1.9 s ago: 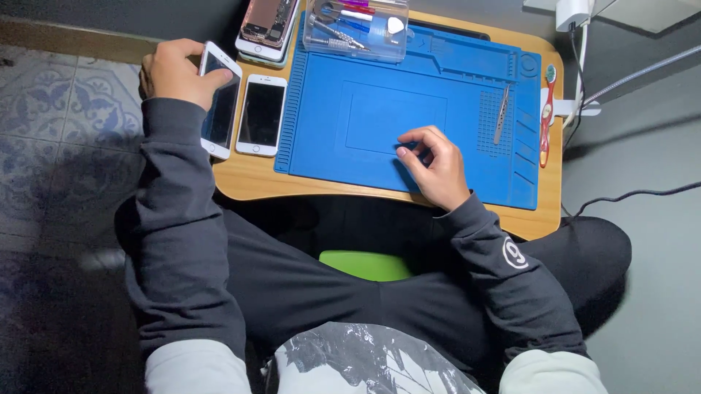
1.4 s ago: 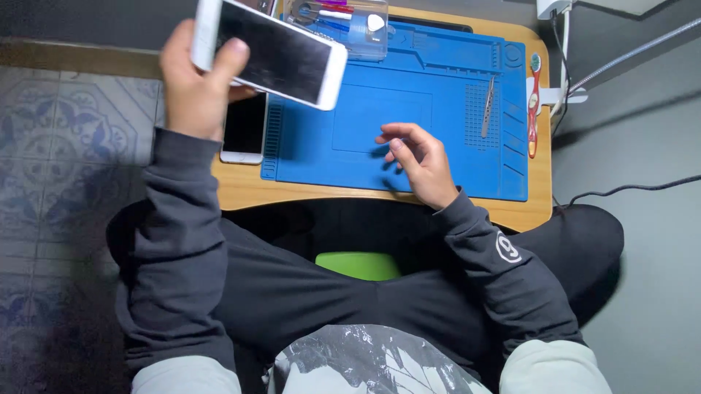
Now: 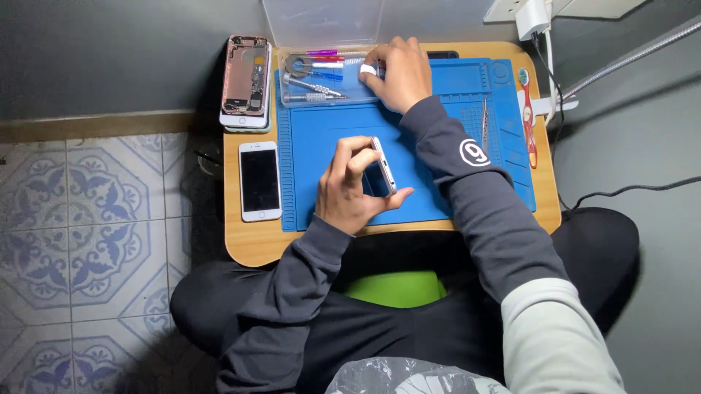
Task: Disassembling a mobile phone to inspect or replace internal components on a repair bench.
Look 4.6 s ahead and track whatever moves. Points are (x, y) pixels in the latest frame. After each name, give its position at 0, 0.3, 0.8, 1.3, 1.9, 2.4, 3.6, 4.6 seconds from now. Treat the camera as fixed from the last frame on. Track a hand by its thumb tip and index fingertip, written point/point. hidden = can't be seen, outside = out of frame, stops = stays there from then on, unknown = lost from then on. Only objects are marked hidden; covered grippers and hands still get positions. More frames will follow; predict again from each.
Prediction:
white smartphone (main body): (379, 170) (387, 166) (394, 164) (416, 146) (418, 145) (419, 149) (419, 149) (423, 162)
white plastic opening pick: (367, 71) (367, 74) (373, 56) (451, 129) (436, 135) (438, 139) (440, 140) (438, 146)
left hand: (411, 187)/(377, 154) (419, 189)/(385, 155) (425, 188)/(391, 155) (438, 159)/(423, 129) (435, 157)/(418, 126) (441, 158)/(419, 132) (443, 161)/(423, 140) (445, 173)/(426, 146)
right hand: (360, 73)/(369, 62) (360, 78)/(367, 61) (367, 58)/(379, 58) (452, 129)/(455, 118) (443, 132)/(439, 123) (445, 136)/(442, 125) (443, 138)/(440, 145) (440, 148)/(445, 151)

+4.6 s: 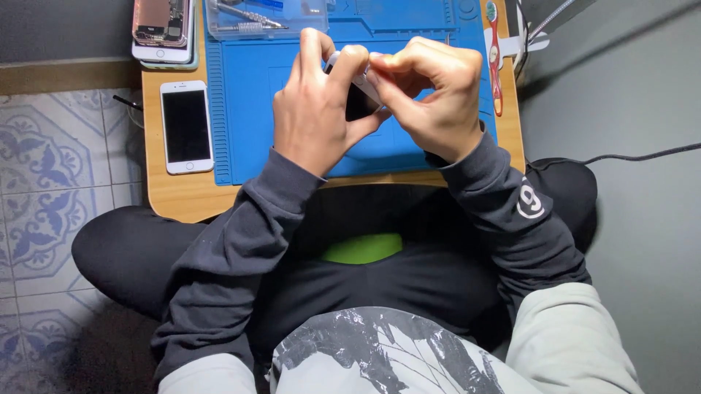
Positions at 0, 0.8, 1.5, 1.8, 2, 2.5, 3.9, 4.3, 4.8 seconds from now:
white smartphone (main body): (359, 92) (361, 89) (363, 87) (363, 88) (362, 88) (364, 93) (374, 101) (372, 101) (369, 98)
left hand: (387, 108)/(358, 68) (395, 104)/(358, 66) (390, 105)/(362, 59) (388, 105)/(360, 60) (387, 107)/(359, 62) (387, 107)/(359, 67) (400, 118)/(362, 67) (402, 127)/(350, 73) (396, 126)/(365, 65)
right hand: (371, 67)/(377, 71) (377, 63)/(379, 57) (373, 64)/(379, 57) (372, 63)/(377, 58) (371, 66)/(376, 58) (371, 68)/(375, 59) (387, 64)/(401, 77) (385, 64)/(397, 79) (387, 62)/(407, 61)

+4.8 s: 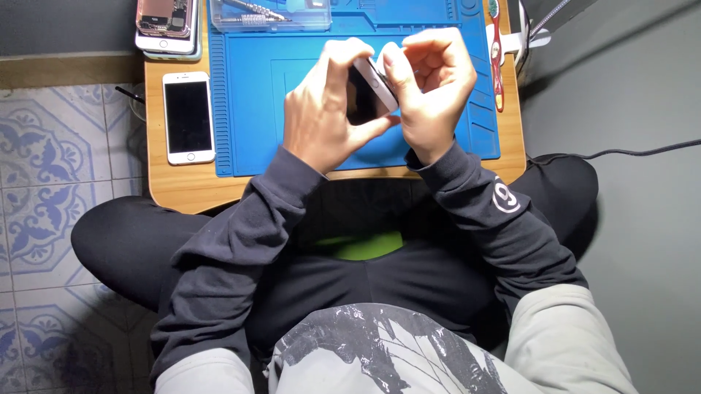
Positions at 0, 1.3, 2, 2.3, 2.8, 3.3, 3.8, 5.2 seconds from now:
white smartphone (main body): (370, 88) (334, 89) (331, 73) (329, 71) (338, 78) (315, 132) (341, 95) (355, 107)
white plastic opening pick: (382, 59) (362, 88) (375, 79) (379, 76) (387, 70) outside stops
left hand: (397, 117)/(366, 53) (352, 85)/(326, 60) (353, 83)/(315, 59) (355, 85)/(312, 57) (349, 104)/(331, 48) (330, 144)/(374, 102) (395, 114)/(407, 110) (329, 157)/(351, 77)
right hand: (388, 50)/(409, 50) (363, 91)/(371, 83) (349, 122)/(359, 132) (341, 131)/(361, 136) (382, 53)/(389, 60) outside (391, 37)/(365, 74) (392, 103)/(390, 118)

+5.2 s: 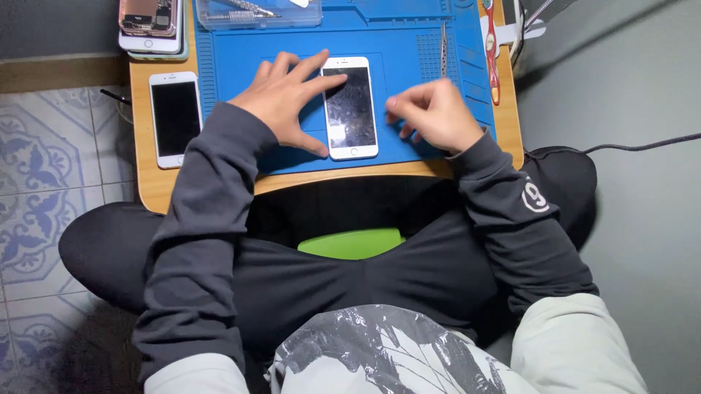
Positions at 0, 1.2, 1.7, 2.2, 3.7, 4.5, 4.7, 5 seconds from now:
phone screen assembly: hidden (358, 82) (370, 42) (358, 26) (350, 25) stops
metal tweezers: (444, 51) (424, 36) (388, 67) (386, 77) stops
left hand: (324, 158)/(344, 76) (350, 109)/(351, 61) (342, 49)/(338, 53) (328, 51)/(330, 50) (331, 48)/(325, 57) stops
right hand: (387, 101)/(385, 117) (427, 42)/(423, 38) (387, 70)/(386, 73) (382, 69)/(380, 71) (377, 75)/(378, 75) (379, 73)/(379, 75) stops

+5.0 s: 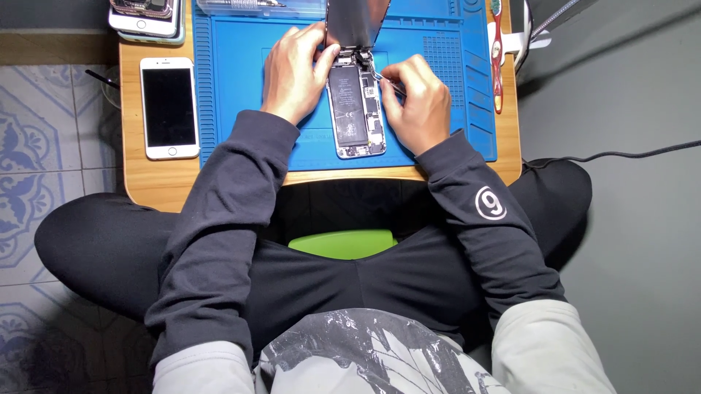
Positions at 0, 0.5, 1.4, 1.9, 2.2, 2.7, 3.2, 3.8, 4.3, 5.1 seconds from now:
white smartphone (main body): (355, 106) (355, 106) (355, 106) (355, 106) (355, 106) (356, 103) (333, 106) stops
phone screen assembly: (356, 22) (356, 21) (329, 13) (344, 30) (346, 32) (446, 54) (408, 103) (401, 109) (399, 100) (399, 100)
metal tweezers: (390, 84) (393, 82) (425, 64) (428, 66) (429, 66) (432, 51) (434, 40) (412, 49) (368, 124) (366, 127)
left hand: (334, 44)/(326, 55) (335, 44)/(325, 55) (338, 59)/(347, 44) (359, 84)/(365, 70) (365, 85)/(369, 71) (393, 161)/(384, 124) (364, 166)/(355, 137) (338, 100)/(322, 72) (340, 95)/(324, 66) (344, 80)/(321, 68)
right hand: (387, 78)/(385, 77) (388, 77)/(386, 78) (393, 63)/(384, 56) (392, 68)/(385, 78) (392, 71)/(393, 66) (505, 9)/(509, 1) (400, 38)/(410, 48) (395, 60)/(407, 46) (363, 123)/(357, 118) (363, 124)/(360, 122)

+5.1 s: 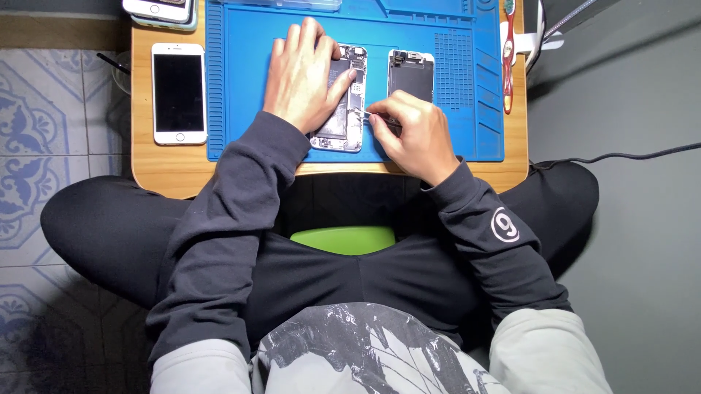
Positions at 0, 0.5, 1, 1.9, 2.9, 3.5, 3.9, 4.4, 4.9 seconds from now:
black phone battery: (335, 105) (335, 105) (335, 105) (343, 52) outside outside stops
metal tweezers: (377, 117) (372, 120) (381, 115) (456, 75) (466, 106) (466, 106) (466, 106) (466, 106) hidden
left hand: (355, 71)/(333, 57) (355, 63)/(332, 56) (354, 57)/(331, 57) (306, 14)/(303, 5) (362, 87)/(348, 45) (366, 104)/(356, 72) (363, 107)/(356, 73) (367, 109)/(354, 66) (357, 102)/(349, 73)
right hand: (373, 115)/(370, 113) (368, 117)/(368, 115) (376, 112)/(375, 111) (451, 79)/(458, 72) outside outside outside outside (409, 84)/(433, 48)

